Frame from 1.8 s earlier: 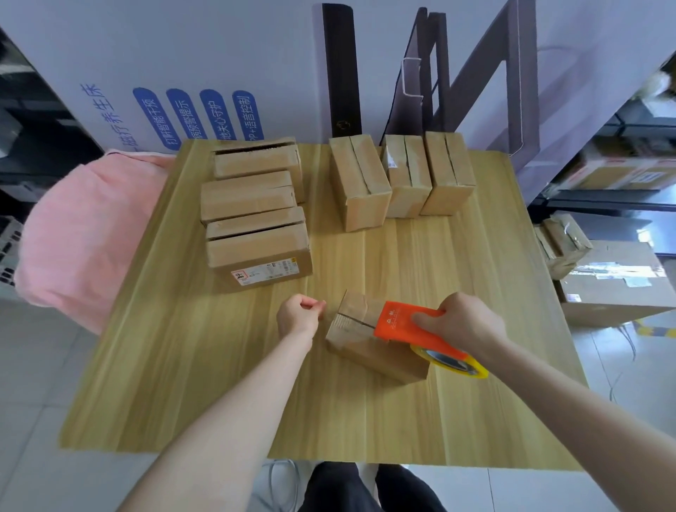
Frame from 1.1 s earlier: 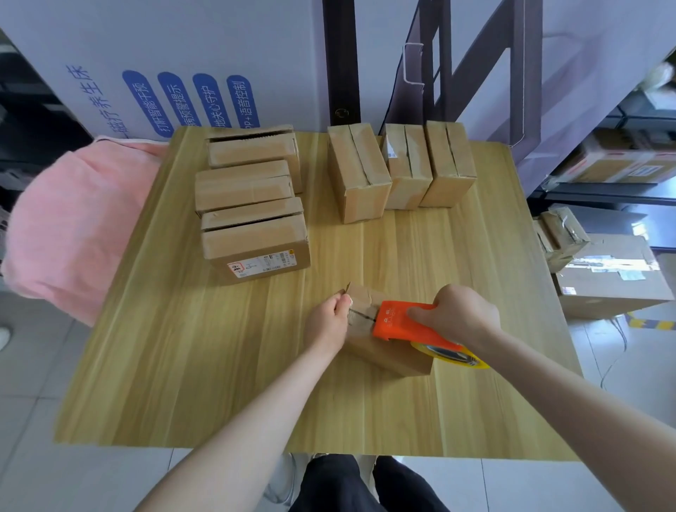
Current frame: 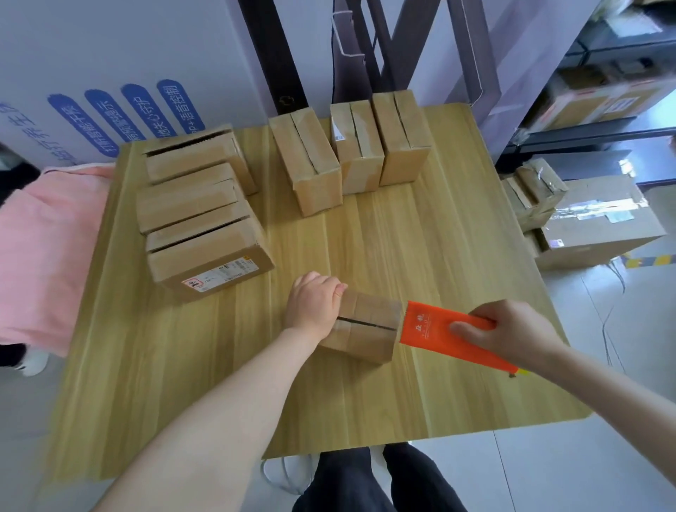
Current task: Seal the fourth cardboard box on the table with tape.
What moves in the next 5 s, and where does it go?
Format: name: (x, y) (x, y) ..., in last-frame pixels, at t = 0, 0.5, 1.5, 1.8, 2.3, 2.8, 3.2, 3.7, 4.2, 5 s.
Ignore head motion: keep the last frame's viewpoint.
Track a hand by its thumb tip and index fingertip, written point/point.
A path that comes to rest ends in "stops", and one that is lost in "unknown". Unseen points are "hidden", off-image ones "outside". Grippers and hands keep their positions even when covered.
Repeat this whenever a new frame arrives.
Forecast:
orange tape dispenser with tape roll: (452, 336) (443, 338) (440, 328) (426, 333) (452, 292) (440, 270) (427, 251) (401, 265) (462, 338) (424, 337)
small cardboard box: (354, 325) (358, 327) (344, 331) (338, 341) (325, 336) stops
left hand: (339, 282)/(335, 296) (355, 291)/(344, 293) (375, 303)/(362, 300) (362, 309)/(347, 306) (347, 262)/(359, 262) (379, 230)/(378, 234) (366, 200)/(364, 214) (345, 222)/(339, 226) (317, 250)/(314, 251) (333, 266)/(332, 273)
right hand: (453, 321)/(471, 336) (436, 320)/(463, 332) (429, 305)/(440, 309) (414, 315)/(425, 326) (459, 279)/(458, 298) (454, 251)/(452, 278) (446, 228)/(437, 261) (411, 252)/(416, 273) (471, 321)/(481, 344) (426, 317)/(446, 340)

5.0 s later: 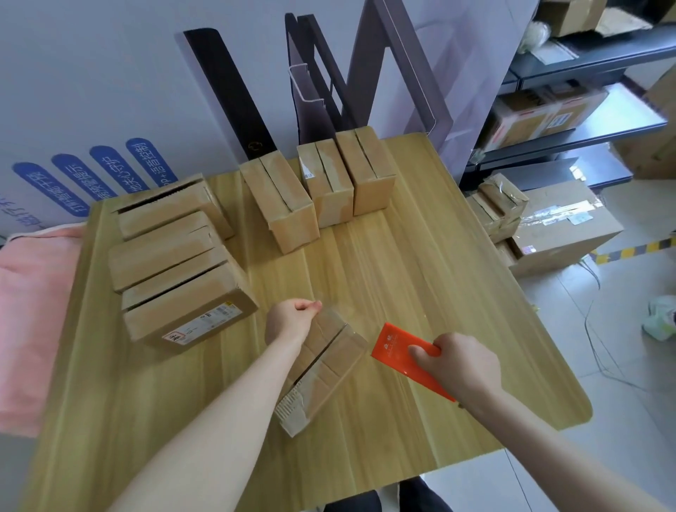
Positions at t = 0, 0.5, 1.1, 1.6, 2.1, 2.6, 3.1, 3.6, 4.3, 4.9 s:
orange tape dispenser with tape roll: (415, 362) (404, 348) (398, 335) (394, 326) (394, 323) (397, 322) (394, 326) (388, 327) (431, 295) (415, 315)
small cardboard box: (320, 369) (319, 378) (332, 380) (365, 376) (367, 380) (369, 376) (363, 378) (359, 379) (378, 363) (326, 367)
left hand: (317, 301)/(317, 308) (323, 316)/(311, 315) (313, 320)/(302, 324) (317, 336)/(309, 342) (340, 329)/(341, 309) (344, 329)/(356, 306) (321, 332)/(307, 317) (308, 340)/(308, 330) (349, 343)/(354, 315) (324, 323)/(299, 309)
right hand: (415, 341)/(437, 361) (404, 329)/(428, 347) (385, 316)/(400, 330) (413, 295)/(411, 335) (413, 297)/(408, 336) (416, 294)/(409, 331) (411, 295)/(409, 333) (406, 296)/(407, 336) (449, 277)/(444, 319) (423, 302)/(423, 323)

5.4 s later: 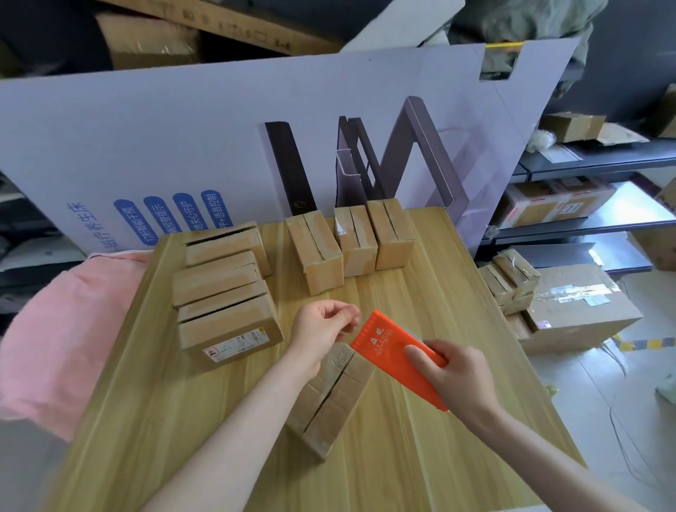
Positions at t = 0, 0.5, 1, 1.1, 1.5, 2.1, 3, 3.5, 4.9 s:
orange tape dispenser with tape roll: (399, 357) (386, 353) (396, 349) (413, 363) (427, 383) (409, 381) (411, 358) (408, 355) (406, 355)
small cardboard box: (330, 401) (330, 401) (330, 401) (330, 401) (330, 401) (330, 401) (369, 396) (376, 401) (373, 404)
left hand: (354, 309)/(358, 316) (344, 312)/(346, 312) (313, 301)/(329, 297) (298, 304)/(312, 300) (320, 324)/(324, 325) (328, 337)/(323, 335) (336, 352)/(329, 363) (344, 363)/(344, 345) (327, 367)/(320, 354)
right hand: (409, 348)/(413, 364) (394, 337)/(402, 358) (399, 330)/(420, 357) (417, 346)/(436, 370) (427, 365)/(446, 384) (411, 365)/(429, 386) (411, 343)/(430, 365) (423, 334)/(420, 367) (419, 333)/(416, 368)

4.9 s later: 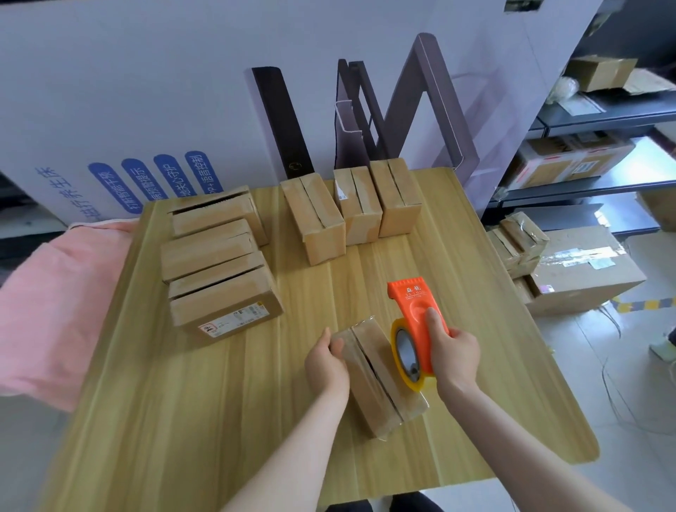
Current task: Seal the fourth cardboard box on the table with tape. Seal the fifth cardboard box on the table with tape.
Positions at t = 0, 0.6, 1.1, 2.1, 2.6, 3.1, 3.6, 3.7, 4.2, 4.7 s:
orange tape dispenser with tape roll: (417, 330) (443, 330) (464, 315) (428, 247) (314, 257) (280, 268) (298, 299) (301, 307) (292, 311) (260, 313)
small cardboard box: (380, 378) (376, 374) (368, 326) (385, 254) stops
cardboard box with white label: (225, 297) (225, 297) (225, 297) (225, 297) (224, 292) (254, 315) (285, 360) (283, 360) (274, 360) (274, 360)
left hand: (332, 342)/(323, 329) (356, 363)/(342, 366) (370, 313)/(349, 298) (321, 211)/(309, 195) (216, 275)/(206, 255) (243, 321)/(235, 291) (268, 353)/(269, 326) (254, 326)/(261, 311) (233, 276)/(252, 283) (214, 277)/(224, 284)
right hand: (431, 308)/(428, 344) (459, 314)/(453, 350) (481, 299)/(474, 333) (438, 227)/(435, 251) (326, 240)/(322, 270) (293, 251)/(290, 279) (300, 281)/(310, 310) (305, 292)/(310, 312) (295, 300)/(307, 316) (266, 301)/(269, 313)

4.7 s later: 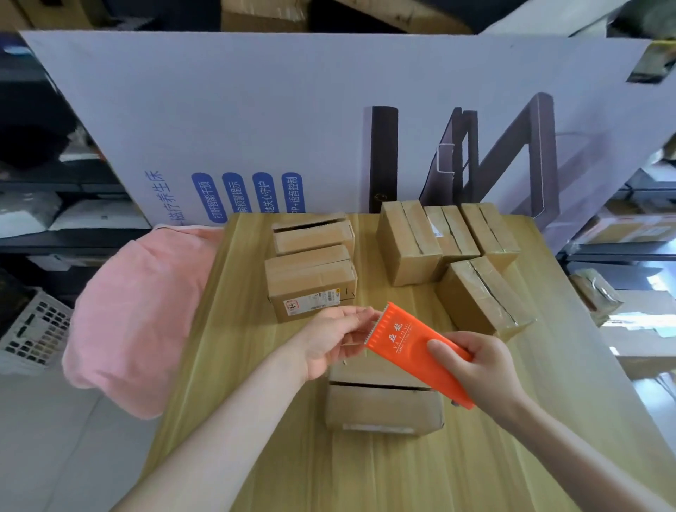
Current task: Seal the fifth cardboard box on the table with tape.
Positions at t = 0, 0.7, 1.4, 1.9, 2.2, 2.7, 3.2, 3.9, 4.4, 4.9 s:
orange tape dispenser with tape roll: (419, 354) (404, 341) (438, 337) (471, 382) (451, 386) (430, 383) (426, 382) (426, 380) (434, 379) (507, 392)
left hand: (376, 310)/(383, 318) (372, 300)/(369, 317) (386, 301)/(390, 313) (311, 337)/(318, 344) (304, 362)/(309, 374) (308, 378)/(312, 393) (321, 381)/(314, 379) (335, 381)/(324, 363) (374, 352)/(370, 371) (375, 353)/(367, 371)
right hand: (427, 343)/(429, 355) (412, 326)/(416, 347) (441, 319)/(451, 344) (463, 366)/(484, 382) (435, 370)/(464, 382) (415, 366)/(445, 370) (414, 362)/(446, 367) (412, 361)/(444, 367) (421, 362)/(454, 372) (498, 379)/(517, 391)

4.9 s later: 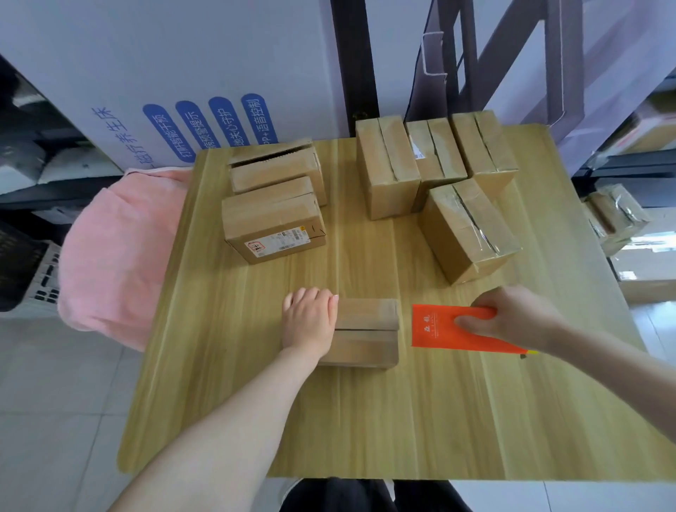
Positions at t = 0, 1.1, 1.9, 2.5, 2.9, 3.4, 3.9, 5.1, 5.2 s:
orange tape dispenser with tape roll: (465, 329) (438, 325) (426, 319) (437, 297) (446, 290) (427, 288) (395, 293) (449, 335) (445, 337)
cardboard box with white label: (343, 333) (340, 333) (336, 344) (339, 354) (332, 356) stops
left hand: (330, 293)/(327, 310) (359, 308)/(345, 304) (357, 319)/(336, 313) (335, 293)/(330, 287) (386, 250)/(397, 254) (327, 213)/(373, 255) (338, 248)/(339, 251) (331, 279)/(333, 291) (332, 283)/(330, 296)
right hand: (455, 316)/(477, 328) (427, 296)/(430, 305) (409, 301)/(413, 300) (450, 288)/(447, 299) (466, 276)/(456, 286) (448, 271)/(435, 291) (404, 286)/(417, 300) (449, 319)/(463, 335) (445, 319)/(459, 334)

